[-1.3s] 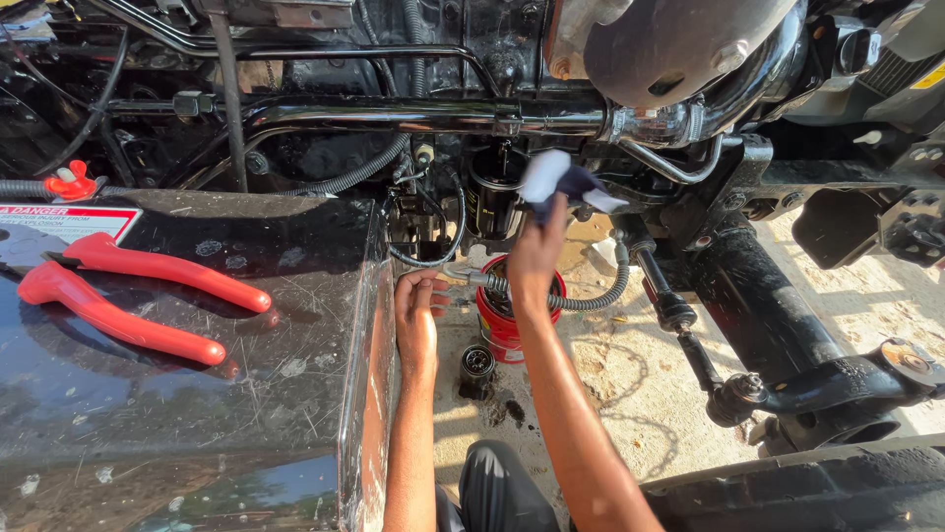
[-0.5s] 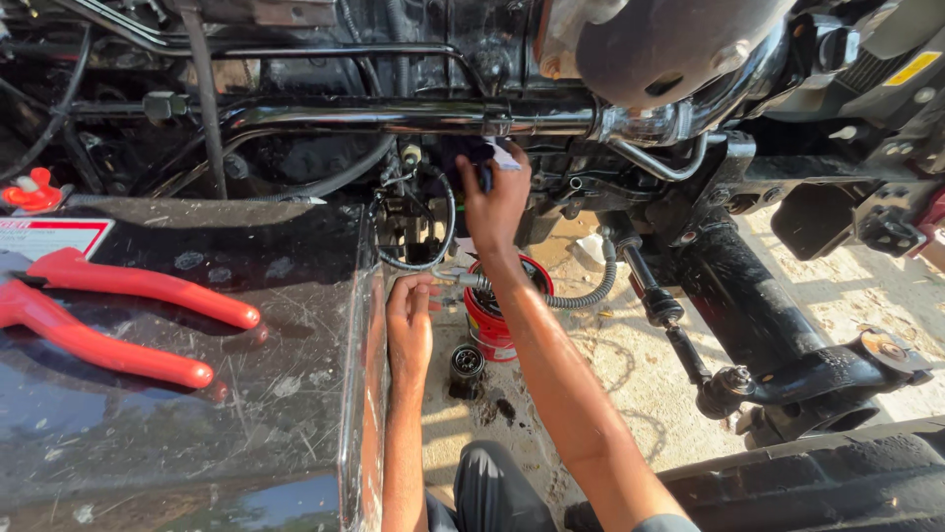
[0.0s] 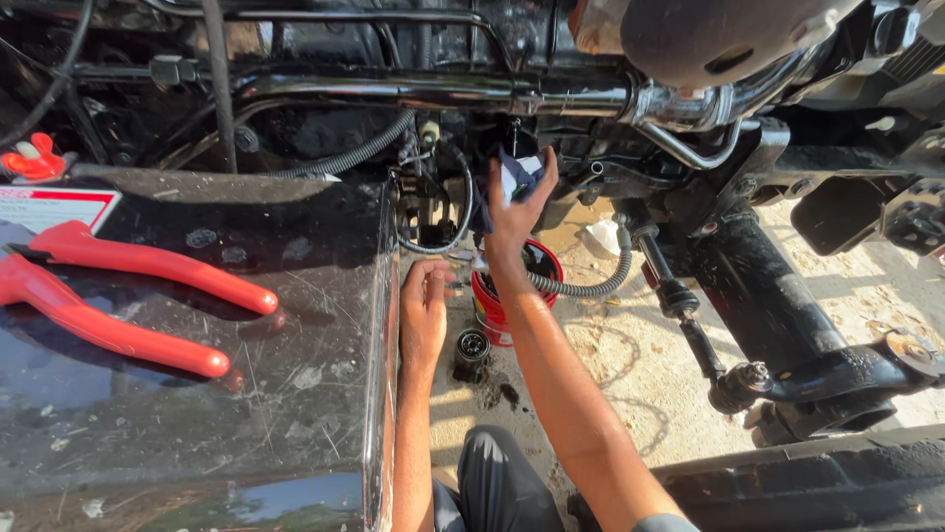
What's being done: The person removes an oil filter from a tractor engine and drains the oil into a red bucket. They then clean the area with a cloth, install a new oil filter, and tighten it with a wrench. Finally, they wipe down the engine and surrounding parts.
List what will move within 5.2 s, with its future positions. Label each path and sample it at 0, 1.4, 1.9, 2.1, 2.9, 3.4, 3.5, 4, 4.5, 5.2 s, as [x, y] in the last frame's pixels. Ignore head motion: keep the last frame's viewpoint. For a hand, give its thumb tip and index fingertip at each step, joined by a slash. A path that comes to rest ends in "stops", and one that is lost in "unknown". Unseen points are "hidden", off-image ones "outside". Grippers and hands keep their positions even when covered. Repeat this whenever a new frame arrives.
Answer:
navy, white and green cloth: [511, 179] [503, 335] [502, 370] [472, 389] [423, 376] [412, 373] [403, 374] [364, 382] hidden hidden
red bucket: [509, 296] [509, 296] [509, 296] [509, 296] [514, 263] [512, 259] [513, 261] [524, 284] [523, 346] [521, 390]
black used oil filter: [471, 355] [471, 355] [471, 355] [471, 355] [482, 317] [473, 317] [469, 316] [442, 338] [438, 367] [415, 370]
left hand: [439, 269]/[450, 266] [482, 311]/[510, 318] [501, 340]/[505, 345] [474, 354]/[477, 342] [459, 361]/[466, 339] [452, 360]/[455, 349] [446, 359]/[448, 351] [407, 364]/[412, 352] [402, 371]/[407, 357] [385, 371]/[387, 360]
right hand: [496, 162]/[551, 146] [504, 335]/[522, 308] [520, 367]/[526, 357] [519, 367]/[521, 363] [523, 294]/[522, 310] [521, 295]/[514, 303] [520, 295]/[515, 303] [522, 306]/[530, 318] [512, 358]/[519, 370] [501, 424]/[503, 432]

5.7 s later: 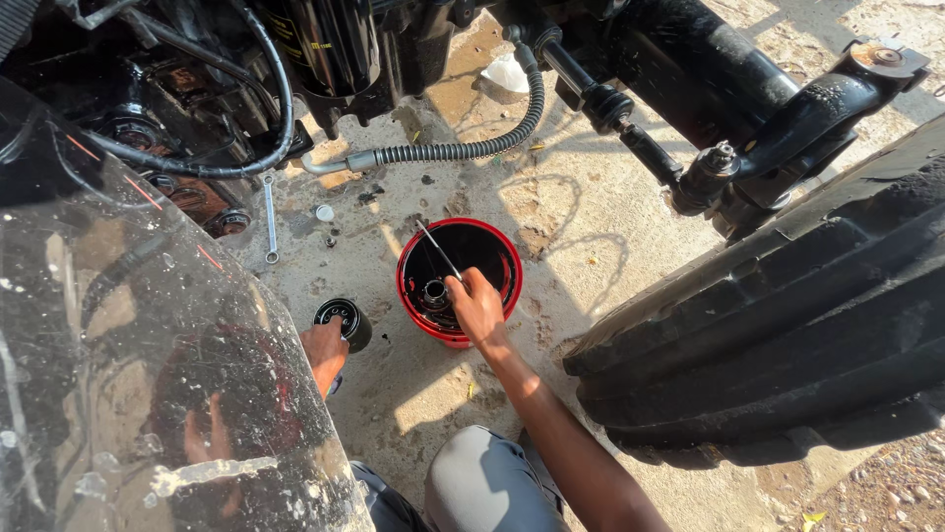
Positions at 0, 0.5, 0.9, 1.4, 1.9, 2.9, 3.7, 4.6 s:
navy, white and green cloth: [334, 384] [331, 441] outside hidden hidden hidden hidden hidden
red bucket: [459, 281] [450, 292] [515, 427] outside outside outside outside outside
black used oil filter: [343, 324] [342, 373] [336, 452] outside outside outside outside outside
left hand: [346, 338]/[340, 321] [345, 395]/[332, 372] [349, 472]/[329, 459] outside outside outside outside outside
right hand: [449, 277]/[456, 286] [407, 294]/[419, 298] [432, 433]/[434, 429] outside outside outside outside outside

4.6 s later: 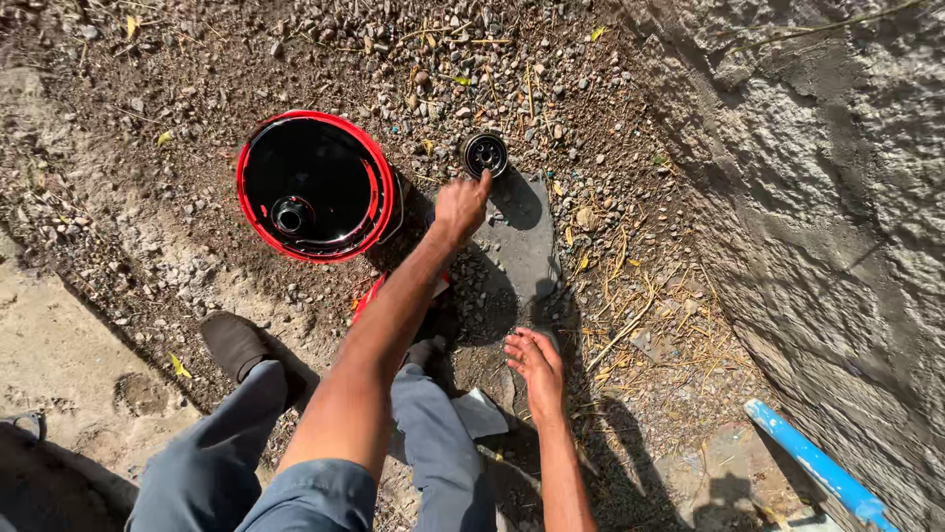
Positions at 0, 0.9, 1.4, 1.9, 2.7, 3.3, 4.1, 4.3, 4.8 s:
black used oil filter: [484, 155] outside hidden hidden hidden hidden hidden hidden hidden
left hand: [471, 195]/[484, 168] outside outside outside outside outside outside outside outside
right hand: [527, 340]/[519, 332] outside outside outside outside outside outside outside outside

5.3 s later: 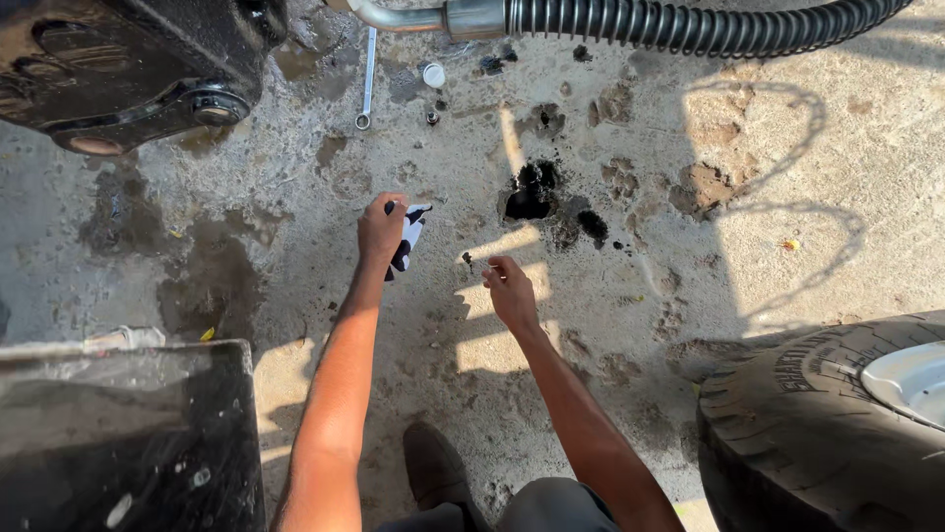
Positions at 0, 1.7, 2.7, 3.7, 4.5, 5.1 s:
navy, white and green cloth: [408, 236] [387, 242] [332, 404] [406, 211] stops
silver ring wrench: [368, 77] [368, 77] [368, 77] [368, 77] [372, 140] [383, 169]
small metal drain plug: [433, 117] [433, 117] [433, 117] [433, 117] [433, 117] [423, 144]
left hand: [403, 205]/[400, 202] [294, 161]/[291, 112] [319, 390]/[329, 358] [373, 182]/[365, 156] [396, 196]/[398, 185] [416, 152]/[418, 141]
right hand: [488, 271]/[490, 262] [434, 27]/outside [477, 220]/[471, 202] [491, 214]/[488, 206] [489, 197]/[484, 193] [490, 197]/[483, 196]

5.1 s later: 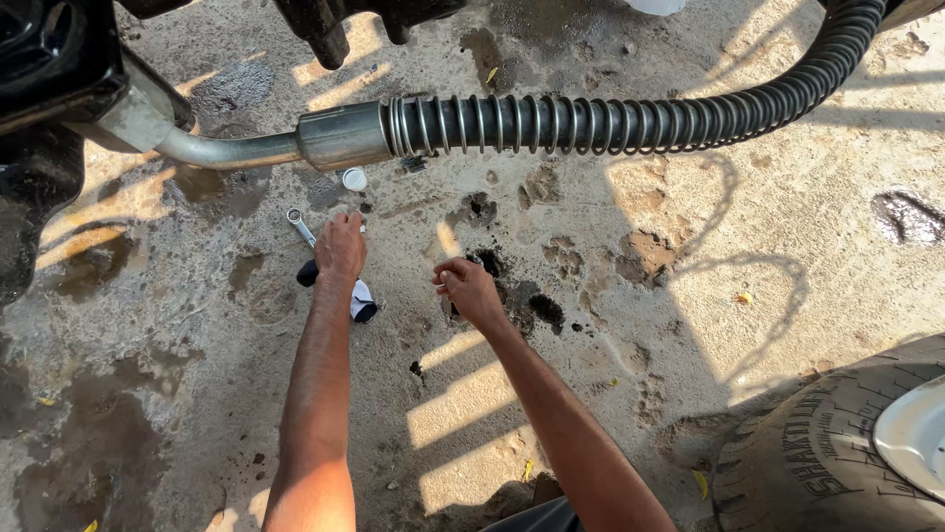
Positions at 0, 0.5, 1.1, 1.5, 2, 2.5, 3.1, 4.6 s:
navy, white and green cloth: [351, 299] [385, 295] [399, 483] outside outside [378, 467] [371, 422] [351, 486]
small metal drain plug: [362, 226] [372, 265] [393, 347] [420, 453] hidden hidden hidden hidden
left hand: [357, 234]/[357, 222] [386, 252]/[383, 230] [407, 323]/[416, 302] [414, 375]/[423, 354] [454, 413]/[435, 366] [396, 335]/[404, 324] [388, 342]/[392, 326] [393, 363]/[395, 335]
right hand: [445, 273]/[437, 272] [401, 297]/[415, 267] [445, 301]/[438, 300] [492, 320]/[479, 302] [475, 329]/[465, 310] [422, 354]/[429, 336] [406, 349]/[401, 343] [409, 346]/[411, 333]

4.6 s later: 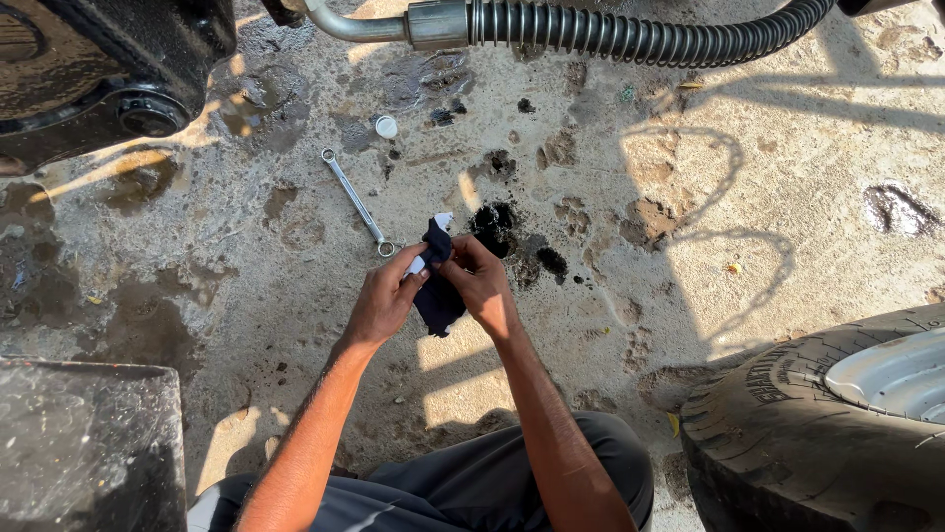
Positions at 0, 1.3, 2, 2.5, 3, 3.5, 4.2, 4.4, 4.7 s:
navy, white and green cloth: [436, 281] [453, 262] [469, 258] [457, 263] [467, 250] [457, 191] [467, 203] [469, 197] [489, 74]
small metal drain plug: hidden hidden hidden hidden [454, 213] [475, 211] [502, 209] [521, 186] [525, 176]
left hand: [428, 271]/[430, 249] [441, 259]/[443, 233] [470, 266]/[464, 247] [446, 252]/[450, 235] [439, 217]/[449, 216] [465, 149]/[460, 170] [468, 164]/[479, 170] [469, 151]/[478, 156] [443, 11]/[463, 40]
right hand: [440, 262]/[441, 252] [467, 251]/[463, 243] [483, 244]/[486, 244] [466, 255]/[467, 246] [503, 224]/[506, 206] [476, 167]/[482, 150] [521, 159]/[511, 161] [532, 162]/[516, 158] [536, 168]/[526, 163]

